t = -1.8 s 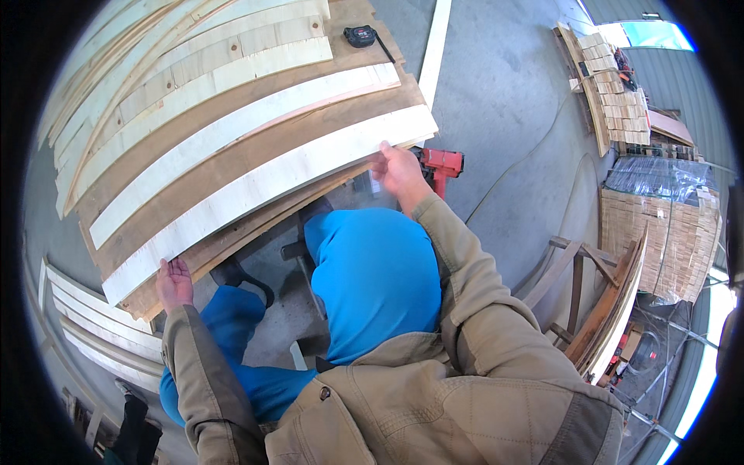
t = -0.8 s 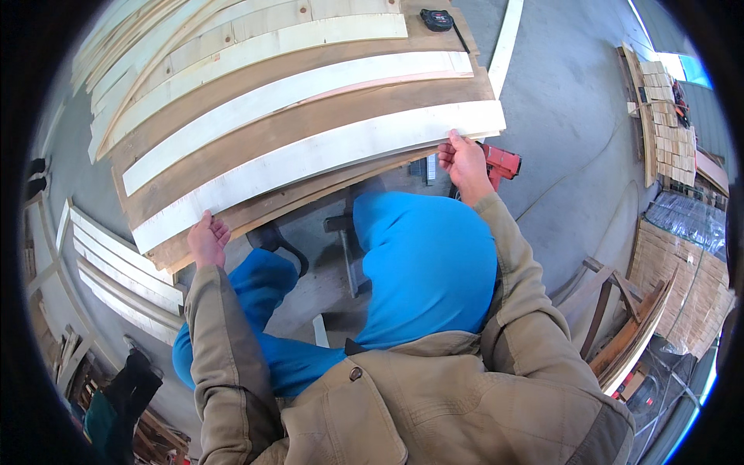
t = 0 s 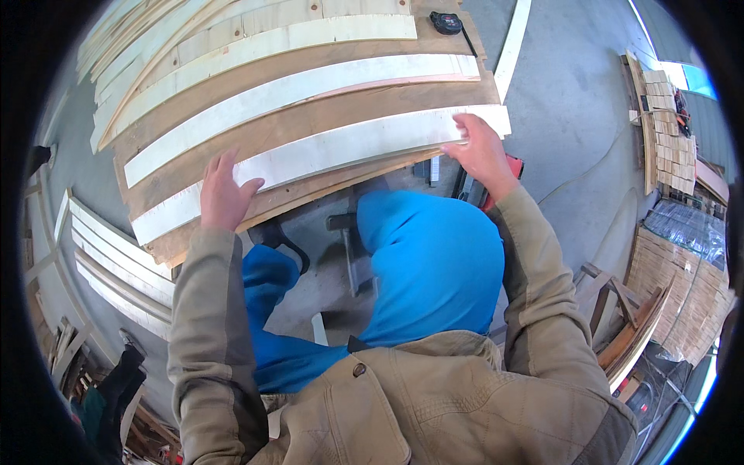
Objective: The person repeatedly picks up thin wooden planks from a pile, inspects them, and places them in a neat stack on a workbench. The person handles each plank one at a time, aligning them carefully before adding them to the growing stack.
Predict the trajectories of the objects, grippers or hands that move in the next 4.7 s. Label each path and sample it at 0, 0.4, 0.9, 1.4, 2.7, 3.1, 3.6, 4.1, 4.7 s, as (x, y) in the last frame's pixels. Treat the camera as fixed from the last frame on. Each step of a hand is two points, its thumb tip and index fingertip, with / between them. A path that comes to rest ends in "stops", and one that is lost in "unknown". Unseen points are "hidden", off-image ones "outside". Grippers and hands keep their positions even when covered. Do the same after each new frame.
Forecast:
thin pale curved wooden plank: (323, 150) (325, 153) (327, 153) (325, 164) (300, 155) (298, 157) (295, 163) (304, 179) (243, 165)
thin pale wooden plank with yellowish underside: hidden hidden hidden (320, 142) (268, 181) stops
left hand: (256, 179)/(237, 152) (278, 175)/(267, 155) (279, 179)/(268, 159) (282, 185)/(269, 164) (283, 179)/(271, 146) (276, 180)/(271, 147) (279, 192)/(270, 162) (284, 213)/(270, 169) (198, 294)/(139, 274)
right hand: (444, 147)/(452, 118) (416, 150)/(404, 116) (418, 152)/(408, 120) (418, 156)/(412, 128) (421, 144)/(407, 106) (426, 141)/(407, 105) (442, 142)/(420, 108) (497, 148)/(474, 102) (530, 220)/(557, 167)

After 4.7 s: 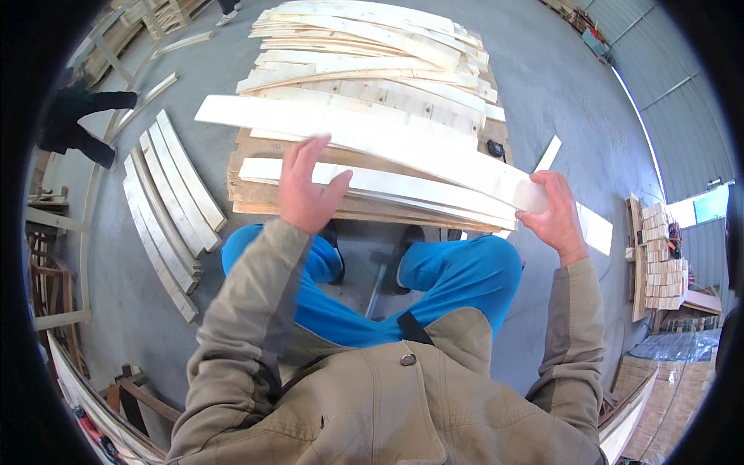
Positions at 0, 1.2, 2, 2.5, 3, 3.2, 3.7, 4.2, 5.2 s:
thin pale curved wooden plank: (407, 144) (321, 168) (354, 177) (360, 203) (361, 209) (359, 210) (358, 212) (352, 207) (347, 199)
left hand: (346, 176)/(331, 137) (315, 166)/(323, 172) (326, 180)/(334, 185) (260, 188)/(265, 183) (265, 188)/(269, 183) (266, 190)/(270, 185) (266, 195)/(275, 184) (267, 193)/(279, 181) (261, 191)/(269, 183)
right hand: (524, 213)/(533, 178) (489, 186)/(490, 178) (493, 190)/(499, 193) (494, 214)/(500, 216) (496, 223)/(501, 226) (497, 223)/(502, 225) (502, 225)/(507, 226) (509, 224)/(515, 224) (497, 202)/(502, 203)

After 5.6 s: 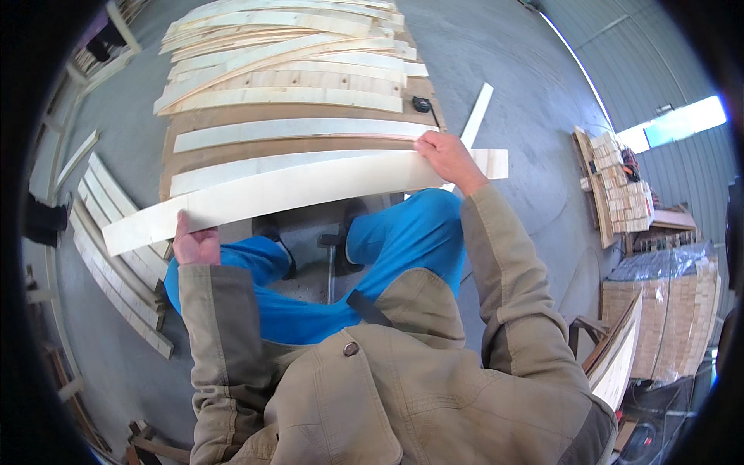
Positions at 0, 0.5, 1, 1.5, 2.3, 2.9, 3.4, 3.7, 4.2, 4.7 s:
thin pale curved wooden plank: (302, 186) (312, 181) (261, 173) (202, 156) (236, 152) (275, 125) (357, 99) (354, 116) (336, 117) (318, 150)
left hand: (179, 211)/(185, 203) (182, 211)/(186, 202) (177, 196)/(181, 186) (147, 180)/(149, 169) (154, 182)/(163, 169) (156, 157)/(168, 146) (268, 193)/(256, 167) (288, 191)/(279, 166) (298, 177)/(285, 163) (284, 196)/(272, 175)
right hand: (417, 145)/(420, 147) (418, 140)/(416, 146) (412, 146)/(415, 141) (398, 141)/(400, 123) (387, 167)/(387, 114) (405, 140)/(411, 98) (448, 153)/(460, 122) (443, 169)/(453, 139) (437, 166)/(445, 134) (421, 175)/(422, 141)

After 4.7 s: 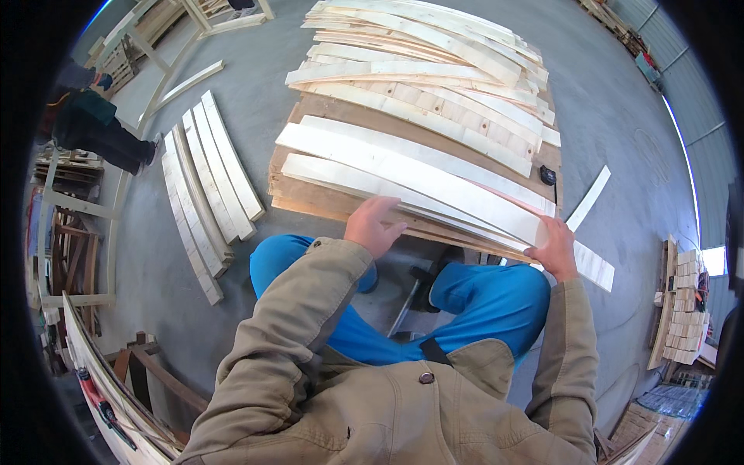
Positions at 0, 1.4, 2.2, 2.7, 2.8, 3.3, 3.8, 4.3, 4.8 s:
thin pale curved wooden plank: (444, 189) (416, 124) (381, 42) (465, 214) (462, 217) (466, 216) (459, 216) (447, 235) (441, 252)
left hand: (400, 225)/(396, 200) (412, 128)/(402, 106) (411, 61)/(402, 42) (422, 214)/(424, 187) (421, 219)/(425, 193) (414, 222)/(419, 189) (416, 219)/(425, 191) (413, 235)/(424, 212) (412, 256)/(420, 233)
right hand: (528, 252)/(541, 219) (489, 203)/(491, 195) (565, 231)/(576, 221) (547, 282)/(552, 276) (540, 281)/(545, 275) (515, 252)/(524, 237) (503, 245)/(508, 218) (505, 265)/(508, 241) (498, 277)/(503, 258)

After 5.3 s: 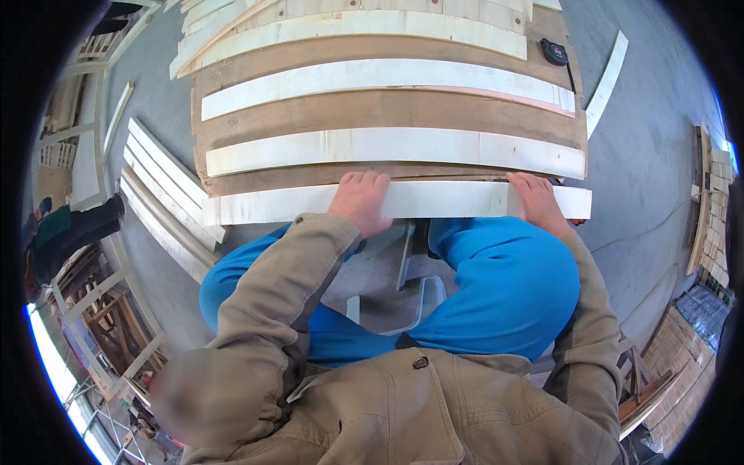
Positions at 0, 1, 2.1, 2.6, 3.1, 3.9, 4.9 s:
thin pale curved wooden plank: (401, 200) (397, 205) (400, 206) (392, 206) (399, 206) (418, 205) (399, 206)
thin pale wooden plank with yellowish underside: (398, 144) (392, 135) (399, 115) (384, 128) (392, 132) (420, 133) (394, 141)
right hand: (507, 215)/(510, 175) (497, 155)/(486, 132) (499, 123)/(499, 118) (500, 146)/(496, 136) (489, 157)/(483, 130) (479, 139)/(489, 130) (483, 158)/(486, 141)

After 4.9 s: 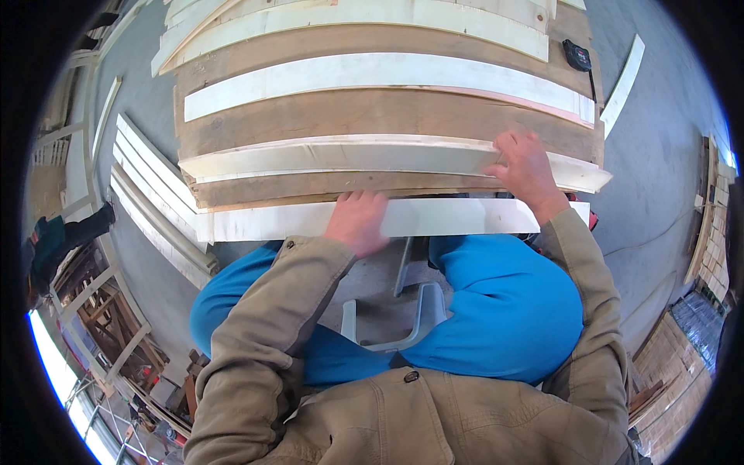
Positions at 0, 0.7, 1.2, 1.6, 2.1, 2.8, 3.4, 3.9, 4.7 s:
thin pale curved wooden plank: (399, 217) (401, 220) (419, 218) (430, 217) (428, 214) (406, 160) (417, 155) (432, 153) (417, 153)
thin pale wooden plank with yellowish underside: (395, 151) (400, 178) (428, 177) (444, 174) (451, 163) (447, 83) (503, 58) (578, 64) (606, 69)
left hand: (380, 235)/(379, 202) (382, 238)/(381, 197) (378, 240)/(377, 197) (374, 236)/(375, 199) (372, 231)/(374, 195) (376, 176)/(379, 140) (369, 170)/(374, 136) (367, 170)/(375, 133) (376, 178)/(377, 129)
right hand: (493, 169)/(498, 151) (501, 188)/(497, 179) (494, 185)/(490, 179) (494, 182)/(491, 181) (495, 169)/(496, 167) (552, 135)/(561, 128) (583, 132)/(592, 128) (611, 141)/(620, 140) (615, 137)/(612, 138)

